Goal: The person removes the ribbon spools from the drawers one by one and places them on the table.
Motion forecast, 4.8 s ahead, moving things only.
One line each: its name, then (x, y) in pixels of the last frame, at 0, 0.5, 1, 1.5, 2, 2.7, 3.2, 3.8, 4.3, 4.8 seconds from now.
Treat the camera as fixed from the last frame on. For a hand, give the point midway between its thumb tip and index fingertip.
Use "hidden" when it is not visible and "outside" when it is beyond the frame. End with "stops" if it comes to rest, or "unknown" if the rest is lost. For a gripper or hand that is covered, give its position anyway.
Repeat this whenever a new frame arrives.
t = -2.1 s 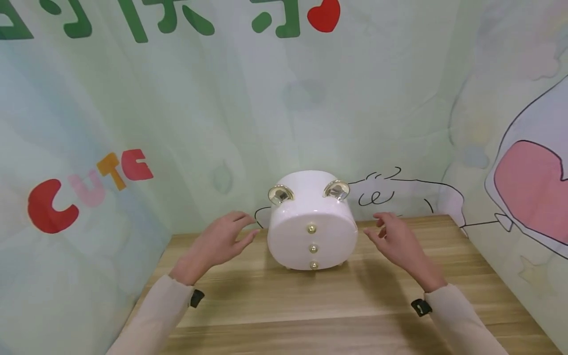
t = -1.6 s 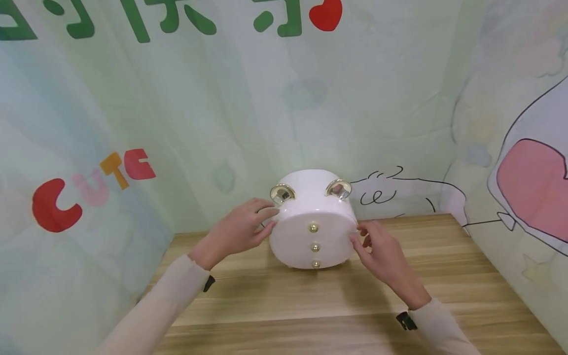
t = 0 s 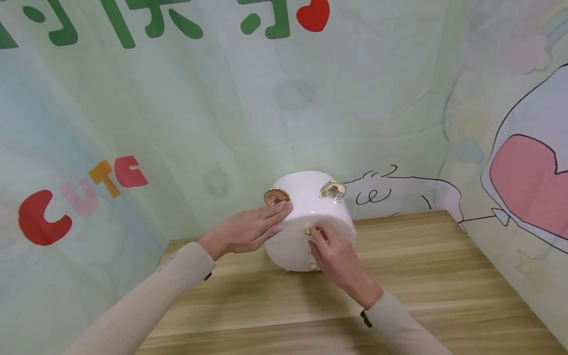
white arched drawer with gold knob: (308, 227) (308, 227) (308, 226) (310, 231) (313, 241) (313, 255) stops
right hand: (299, 236) (297, 231) (296, 231) (297, 240) (299, 252) (300, 270) (298, 275) (302, 267) (302, 243) (298, 242)

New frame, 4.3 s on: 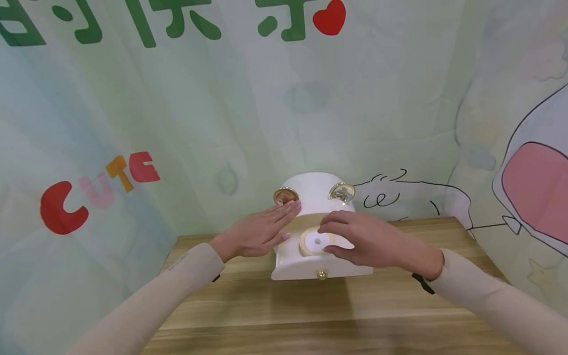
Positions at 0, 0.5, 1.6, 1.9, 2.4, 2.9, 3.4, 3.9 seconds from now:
cream ribbon spool: (317, 242) (317, 242) (316, 243) (317, 242) (320, 242) (327, 240) (341, 234) (360, 219)
right hand: (312, 242) (307, 241) (297, 248) (297, 248) (302, 247) (310, 245) (322, 240) (338, 227)

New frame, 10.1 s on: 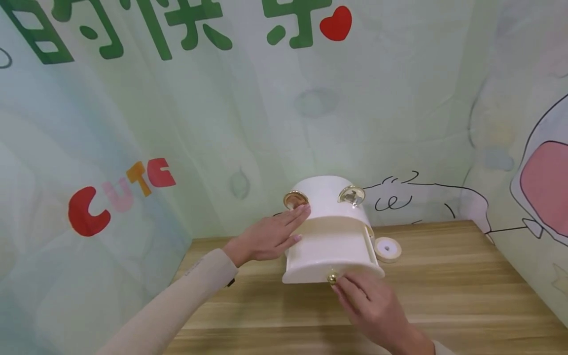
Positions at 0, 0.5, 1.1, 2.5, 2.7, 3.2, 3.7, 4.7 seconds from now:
white arched drawer with gold knob: (332, 257) (331, 257) (331, 248) (330, 232) stops
right hand: (323, 283) (319, 281) (317, 264) (314, 239) (314, 237) (313, 237) (315, 249) (316, 252)

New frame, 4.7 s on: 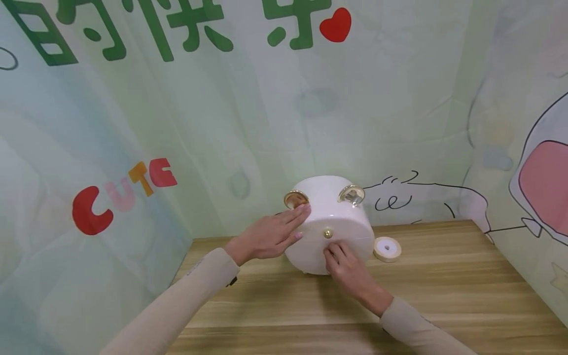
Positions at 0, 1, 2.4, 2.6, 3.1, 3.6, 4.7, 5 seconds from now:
white rectangular drawer with gold knob: (327, 252) (331, 257) (335, 275) (336, 278) stops
right hand: (316, 251) (317, 265) (322, 291) (324, 295) (325, 300) (324, 304) (314, 269) (310, 265)

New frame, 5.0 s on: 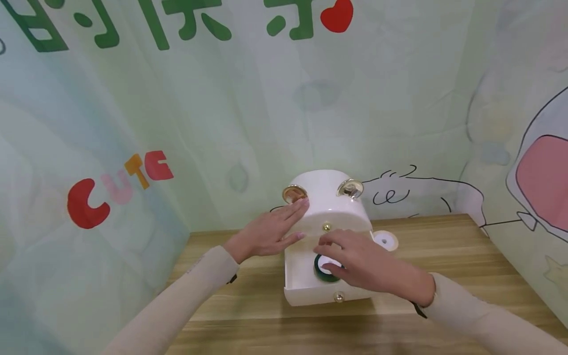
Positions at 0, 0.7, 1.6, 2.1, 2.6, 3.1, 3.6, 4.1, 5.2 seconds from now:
dark green ribbon spool: (329, 265) (329, 265) (329, 266) (329, 268) (330, 268) (333, 264) (341, 258) (354, 250) (399, 226)
right hand: (309, 259) (310, 265) (313, 272) (314, 274) (315, 275) (316, 268) (324, 261) (335, 253) (377, 226)

